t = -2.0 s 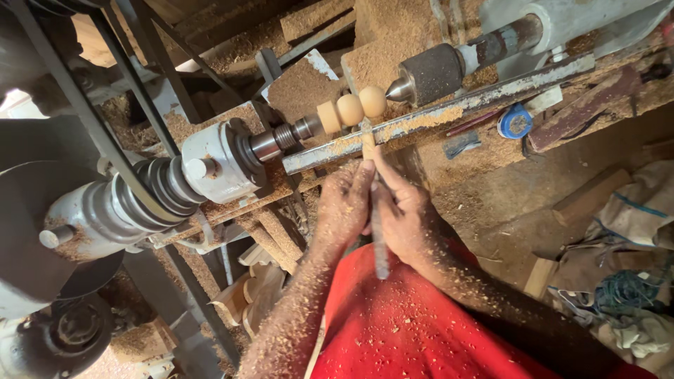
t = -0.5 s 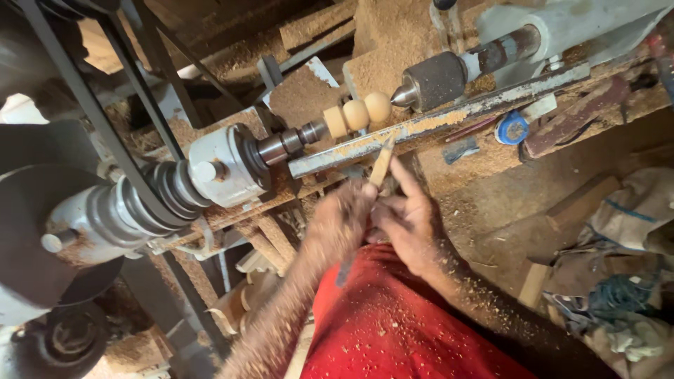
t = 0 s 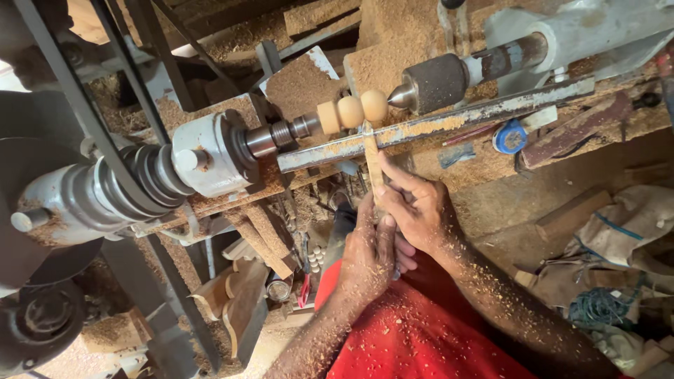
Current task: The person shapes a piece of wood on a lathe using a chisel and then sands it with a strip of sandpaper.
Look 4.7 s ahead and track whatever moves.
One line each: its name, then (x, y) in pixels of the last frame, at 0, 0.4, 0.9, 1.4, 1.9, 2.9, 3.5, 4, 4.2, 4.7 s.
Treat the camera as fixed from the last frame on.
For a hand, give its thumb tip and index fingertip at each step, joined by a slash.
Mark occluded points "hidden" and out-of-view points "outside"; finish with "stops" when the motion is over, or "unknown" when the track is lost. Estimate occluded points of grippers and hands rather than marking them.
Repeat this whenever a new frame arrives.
flat metal chisel: (380, 200) (365, 196) (334, 198) (359, 206) (410, 190) (404, 198) (401, 194) (399, 194) (404, 191) (421, 174)
left hand: (392, 217)/(380, 189) (369, 219)/(359, 193) (327, 212)/(331, 184) (360, 232)/(353, 198) (411, 221)/(395, 172) (371, 162)/(387, 164) (373, 148)/(388, 164) (372, 146)/(386, 165) (373, 146)/(388, 161) (373, 151)/(388, 163)
right hand: (380, 193)/(381, 158) (368, 191)/(368, 161) (343, 192)/(348, 159) (368, 206)/(376, 163) (408, 177)/(412, 145) (396, 189)/(394, 159) (393, 181)/(390, 155) (390, 181)/(387, 153) (396, 178)/(390, 152) (411, 170)/(400, 150)

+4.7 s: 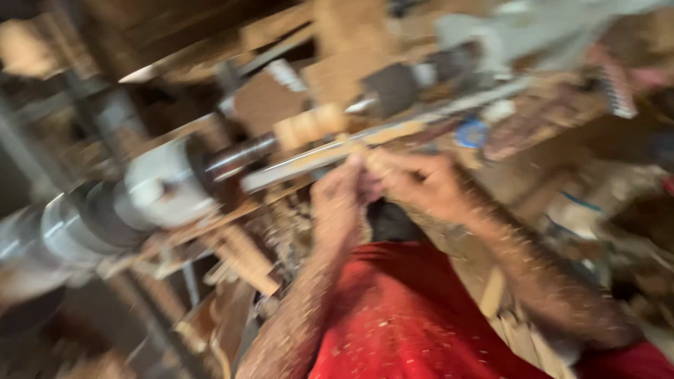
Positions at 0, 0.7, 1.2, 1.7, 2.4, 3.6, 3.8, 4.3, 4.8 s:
reddish sandpaper strip: (532, 124) (532, 124) (555, 113) (579, 102) (357, 88) (332, 108) (340, 103) (350, 103) (359, 95)
left hand: (355, 164)/(371, 174) (325, 252)/(333, 252) (414, 223)/(409, 217) (372, 109)/(423, 54) (347, 59)/(357, 39) (301, 118)/(341, 100) (305, 117)/(330, 103) (337, 109)/(334, 97) (336, 87)/(344, 77)
right hand: (393, 181)/(381, 162) (397, 107)/(400, 99) (482, 112)/(513, 108) (550, 144)/(550, 144) (345, 99)/(370, 84) (351, 146)/(337, 117) (351, 127)/(345, 104) (364, 127)/(362, 101) (374, 120)/(374, 98)

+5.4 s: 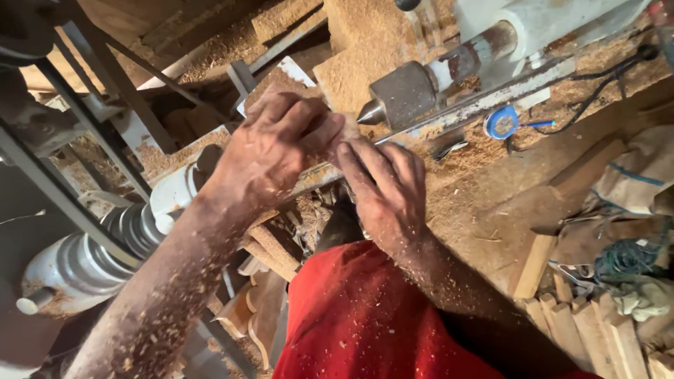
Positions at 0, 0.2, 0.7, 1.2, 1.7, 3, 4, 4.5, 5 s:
reddish sandpaper strip: (339, 133) (335, 129) (342, 126) (333, 132) (353, 149) (339, 151) (324, 139) (344, 130) (276, 166)
left hand: (290, 160)/(336, 118) (312, 122)/(335, 105) (332, 122)/(345, 111) (326, 134)/(329, 117) (324, 124)/(326, 118) (317, 141)/(315, 135) (302, 123)/(285, 100) (312, 114)/(299, 104) (258, 147)/(281, 145)
right hand: (359, 175)/(345, 149) (361, 139)/(352, 118) (370, 157)/(357, 130) (356, 155)/(348, 130) (353, 156)/(358, 147) (343, 172)/(340, 151) (321, 154)/(342, 148) (326, 143)/(351, 131) (306, 188)/(298, 171)

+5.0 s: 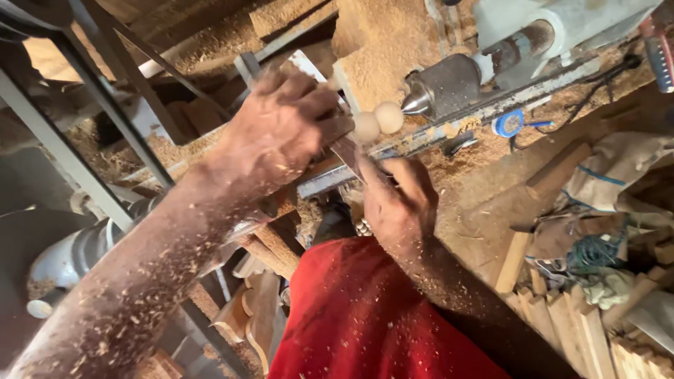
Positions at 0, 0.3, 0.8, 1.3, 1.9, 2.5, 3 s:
reddish sandpaper strip: (343, 145) (377, 130) (380, 134) (410, 108) (350, 146) (341, 146) (373, 126)
left hand: (324, 124)/(349, 123) (333, 99)/(339, 96) (348, 100)/(342, 93) (380, 76)/(371, 74) (312, 161)/(350, 119) (312, 147)/(342, 128) (332, 92)/(335, 92)
right hand: (372, 168)/(369, 150) (371, 144)/(391, 144) (368, 147)/(393, 148) (397, 123)/(412, 111) (378, 155)/(373, 134) (367, 159)/(363, 134) (367, 131)/(383, 135)

